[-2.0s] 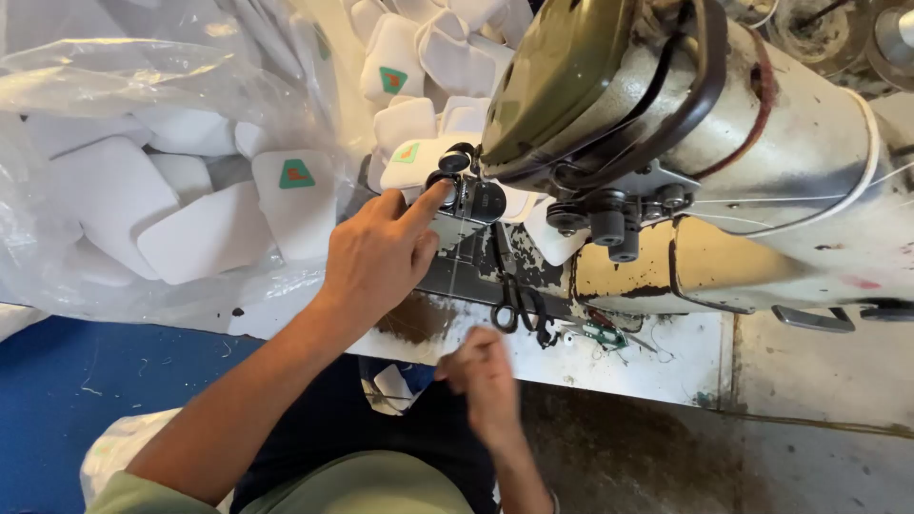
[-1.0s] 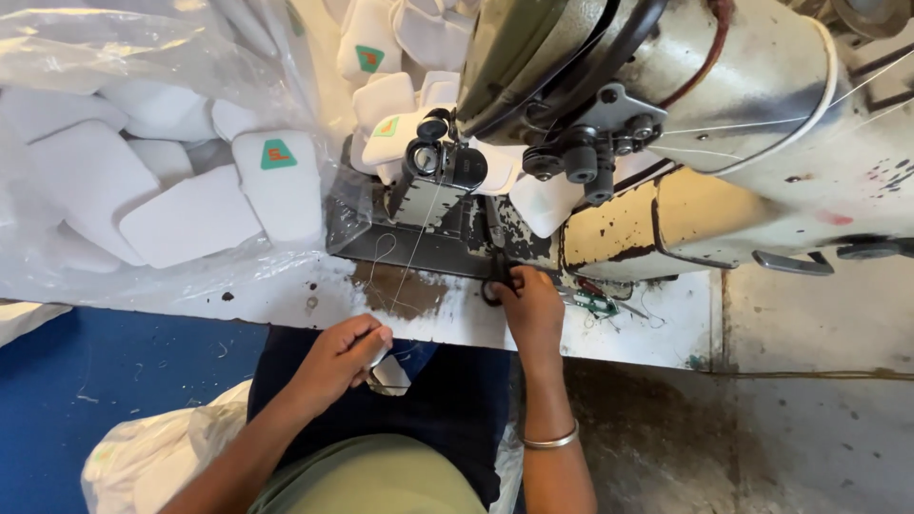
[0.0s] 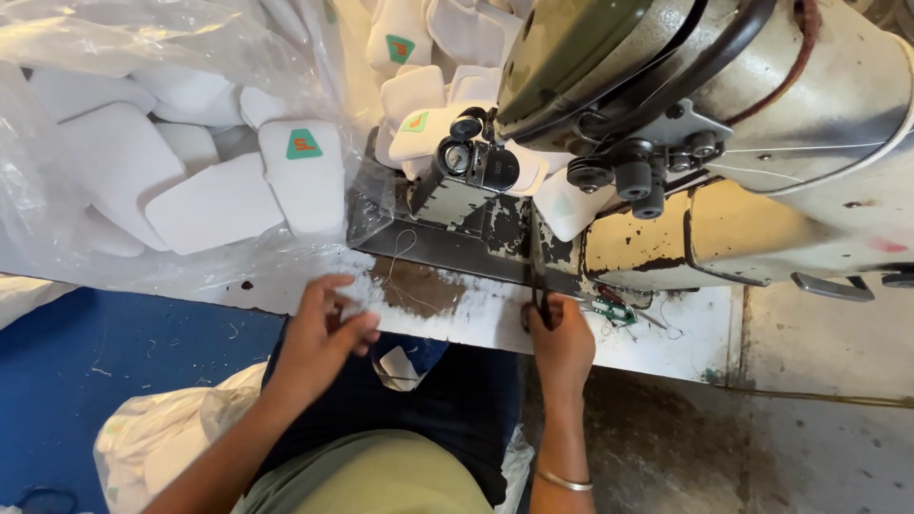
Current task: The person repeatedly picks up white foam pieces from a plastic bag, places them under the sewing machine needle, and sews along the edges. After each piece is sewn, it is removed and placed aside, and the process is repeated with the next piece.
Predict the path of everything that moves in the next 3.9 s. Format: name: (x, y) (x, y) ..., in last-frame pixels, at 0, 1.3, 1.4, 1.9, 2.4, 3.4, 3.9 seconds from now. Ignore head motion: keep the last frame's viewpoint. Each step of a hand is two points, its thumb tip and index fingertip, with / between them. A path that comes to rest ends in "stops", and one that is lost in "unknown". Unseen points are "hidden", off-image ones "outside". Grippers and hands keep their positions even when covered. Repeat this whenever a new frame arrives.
black scissors: (538, 283) (533, 222) stops
white foam piece with logo: (424, 133) (424, 133) (424, 133) (428, 127) (419, 170) (435, 106) (427, 78)
left hand: (371, 317)/(353, 276) (415, 117)/(394, 92) (393, 104)/(367, 78) (429, 102)/(431, 71) (444, 194)/(437, 158) (453, 128)/(450, 96) (308, 181)/(235, 140)
right hand: (529, 311)/(549, 303) (500, 205)/(492, 210) (525, 162)/(509, 172) (515, 101)/(515, 81) (519, 131)/(507, 139) (751, 227)/(789, 238) (732, 263)/(753, 268)

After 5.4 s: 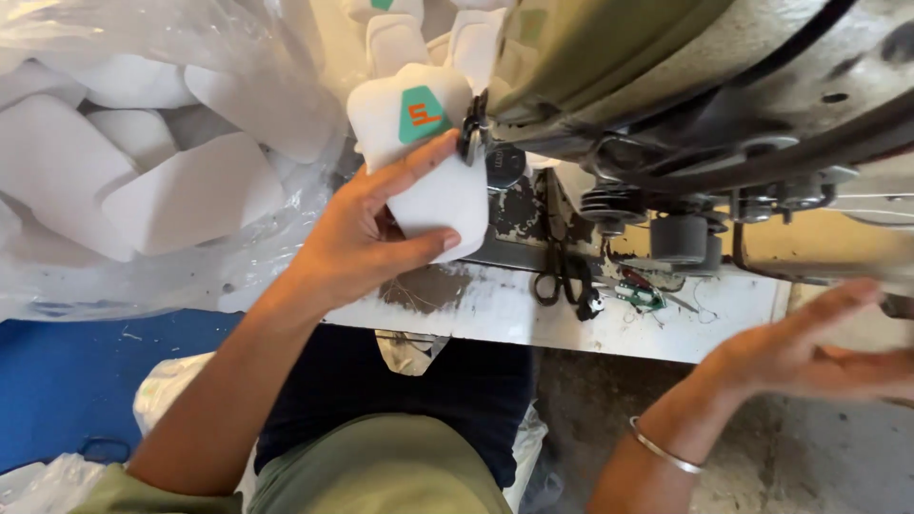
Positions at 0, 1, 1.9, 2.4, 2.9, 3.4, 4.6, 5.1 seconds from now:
white foam piece with logo: (421, 164) (408, 107) (421, 167) (432, 114) (425, 145) stops
white foam piece with logo: (193, 194) (193, 194) (193, 194) (193, 194) (193, 194) (208, 215) (428, 301) (429, 175)
left hand: (454, 243)/(451, 136) (455, 186)/(456, 92) (446, 231)/(433, 182) (442, 159)/(434, 105) (359, 297)/(360, 271) (178, 247)/(123, 198) (455, 384)/(462, 323) (467, 261)/(461, 141)

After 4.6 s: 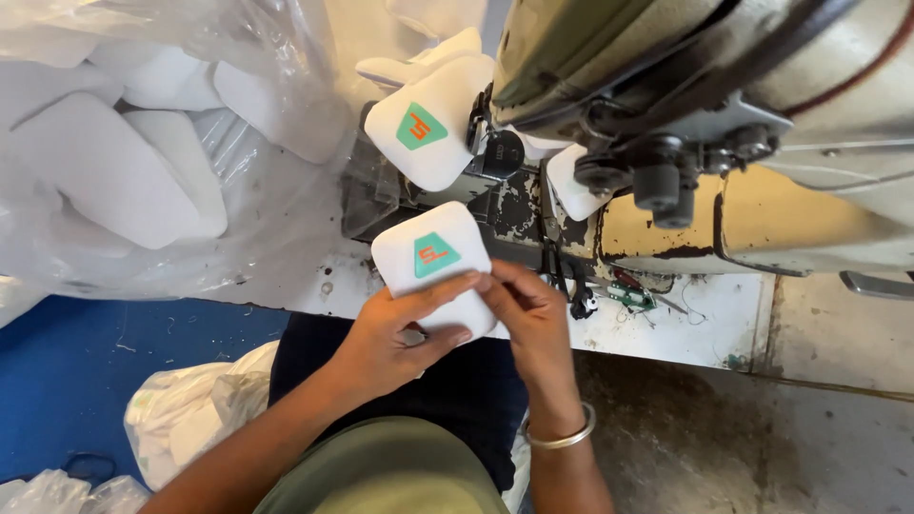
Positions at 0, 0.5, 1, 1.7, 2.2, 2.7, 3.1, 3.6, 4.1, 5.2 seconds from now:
white foam piece with logo: (434, 271) (435, 151) (440, 135) (427, 81) (407, 120) (433, 157) (457, 116) (467, 97) stops
white foam piece with logo: (186, 164) (186, 164) (186, 164) (186, 164) (186, 164) (186, 164) (186, 164) (158, 165) (380, 292) (463, 160)
plain white foam piece: (108, 168) (108, 168) (108, 168) (108, 168) (108, 168) (108, 168) (108, 168) (116, 163) (72, 104) (72, 104)
left hand: (462, 334)/(470, 271) (476, 212)/(472, 97) (466, 191)/(483, 81) (466, 125)/(472, 26) (408, 106)/(385, 60) (460, 189)/(452, 148) (455, 124)/(454, 83) (167, 198)/(42, 157) (342, 326)/(333, 268) (505, 229)/(483, 121)
right hand: (480, 282)/(474, 263) (730, 214)/(834, 219) (725, 220)/(727, 225) (504, 134)/(527, 168) (496, 139)/(526, 171) (507, 169)/(540, 184) (793, 246)/(837, 265) (653, 263)/(683, 257) (416, 312)/(401, 298) (571, 191)/(597, 190)

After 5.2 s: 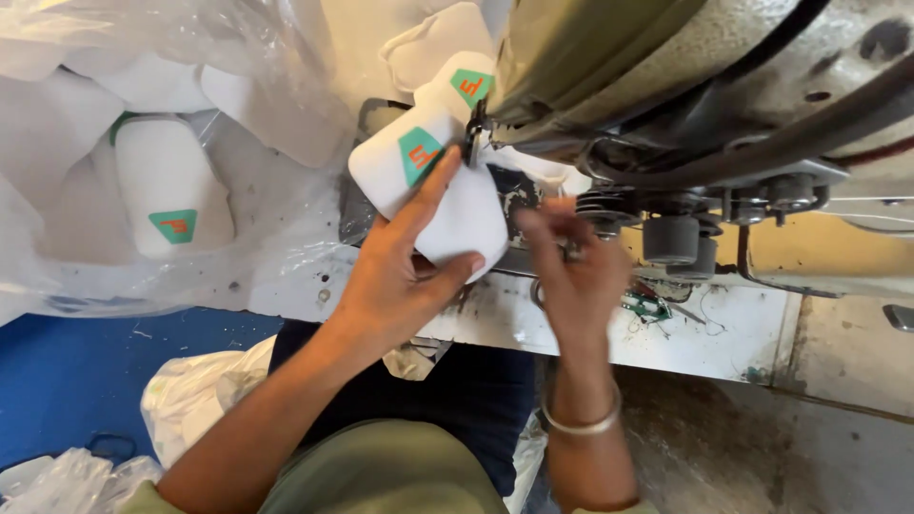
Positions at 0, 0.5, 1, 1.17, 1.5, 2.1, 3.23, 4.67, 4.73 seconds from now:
white foam piece with logo: (430, 193) (430, 160) (432, 114) (425, 104) (395, 119) (412, 161) (442, 66) stops
white foam piece with logo: (171, 186) (171, 186) (171, 186) (171, 186) (171, 186) (171, 186) (174, 226) (421, 180) (417, 174)
left hand: (478, 261)/(451, 151) (454, 242)/(462, 123) (426, 184)/(472, 82) (434, 177)/(472, 84) (416, 171)/(393, 108) (445, 231)/(429, 175) (175, 280)/(59, 233) (448, 256)/(439, 139) (441, 247)/(437, 131)
right hand: (552, 217)/(580, 216) (795, 276)/(827, 289) (470, 179)/(498, 210) (475, 173)/(502, 208) (477, 176)/(508, 209) (508, 208)/(537, 211) outside (625, 217)/(712, 219) (750, 239)/(824, 256)

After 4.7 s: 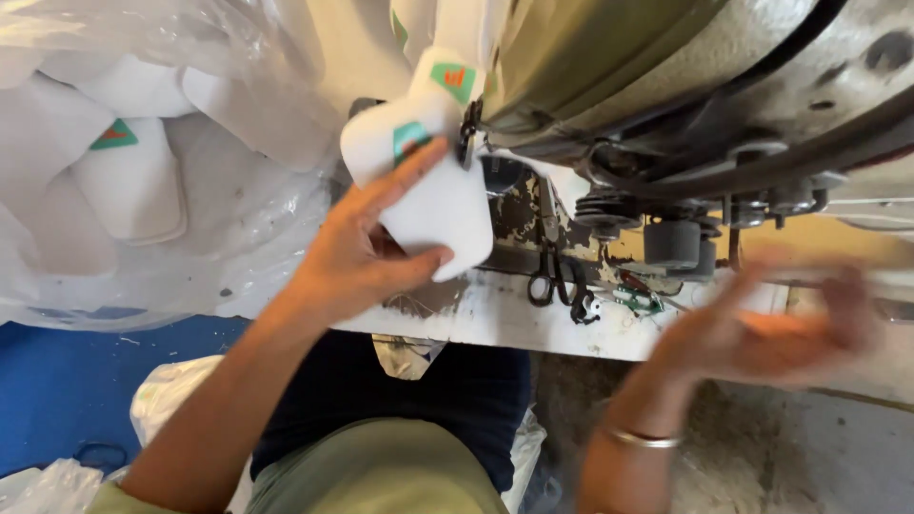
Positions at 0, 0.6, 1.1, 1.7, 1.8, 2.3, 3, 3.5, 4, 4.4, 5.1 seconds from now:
white foam piece with logo: (420, 186) (426, 158) (392, 108) (400, 190) (404, 180) (429, 141) (422, 145) (422, 145) (422, 145) (422, 145) hidden
white foam piece with logo: (254, 114) (254, 114) (254, 114) (254, 114) (254, 114) (254, 114) (352, 291) (411, 304) (432, 200) (422, 184) (427, 136)
left hand: (445, 259)/(440, 144) (423, 227)/(461, 113) (436, 183)/(419, 72) (427, 258)/(416, 215) (432, 245)/(420, 197) (376, 166)/(372, 127) (283, 323)/(289, 318) (418, 373)/(432, 339) (477, 276)/(455, 176) (447, 264)/(451, 160) (432, 192)/(462, 102)
right hand: (749, 249)/(821, 265) (533, 228)/(540, 236) (483, 192)/(511, 218) (468, 203)/(497, 225) (470, 203)/(501, 225) (770, 285)/(798, 305) (412, 313)/(384, 303) (456, 341)/(452, 314) (558, 223)/(602, 218) (794, 299)/(829, 321) (475, 198)/(504, 230)

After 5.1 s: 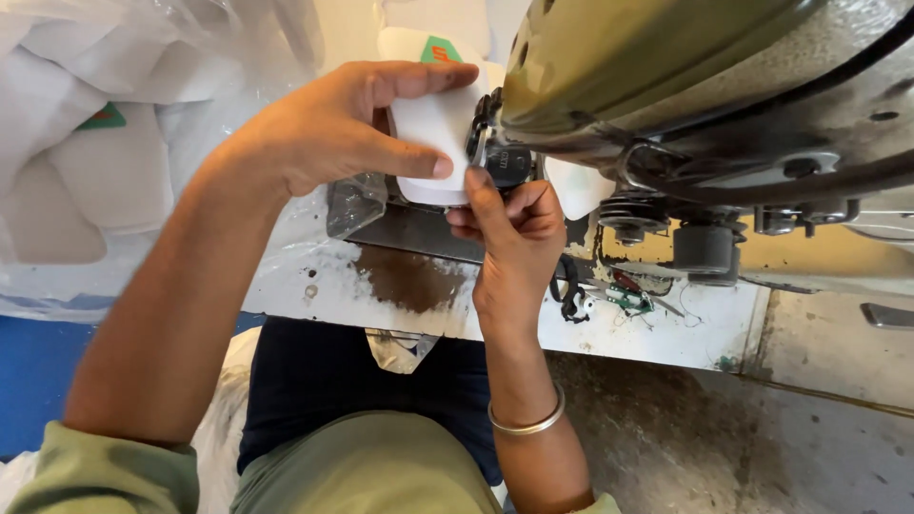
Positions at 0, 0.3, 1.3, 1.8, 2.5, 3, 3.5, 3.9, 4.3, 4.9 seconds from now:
white foam piece with logo: (431, 117) (389, 115) (405, 152) (419, 150) (419, 150) (419, 150) (419, 150) hidden hidden hidden
white foam piece with logo: (117, 166) (117, 166) (117, 166) (117, 166) (381, 301) (422, 272) (417, 191) (422, 172) (409, 169) (414, 111)
left hand: (441, 172)/(472, 79) (452, 192)/(425, 110) (442, 220)/(426, 156) (252, 175)/(209, 139) (338, 370)/(317, 316) (471, 365)/(456, 292) (470, 276)/(449, 170) (468, 252)/(465, 136) (448, 260)/(458, 142) (445, 197)/(460, 92)
right hand: (483, 180)/(511, 213) (483, 186)/(513, 214) (603, 233)/(629, 247) (807, 308)/(863, 321) (394, 346)/(383, 326) (476, 286)/(473, 265) (759, 268)/(800, 278) (830, 291)/(885, 311) (805, 292)/(849, 302) (488, 197)/(515, 229)

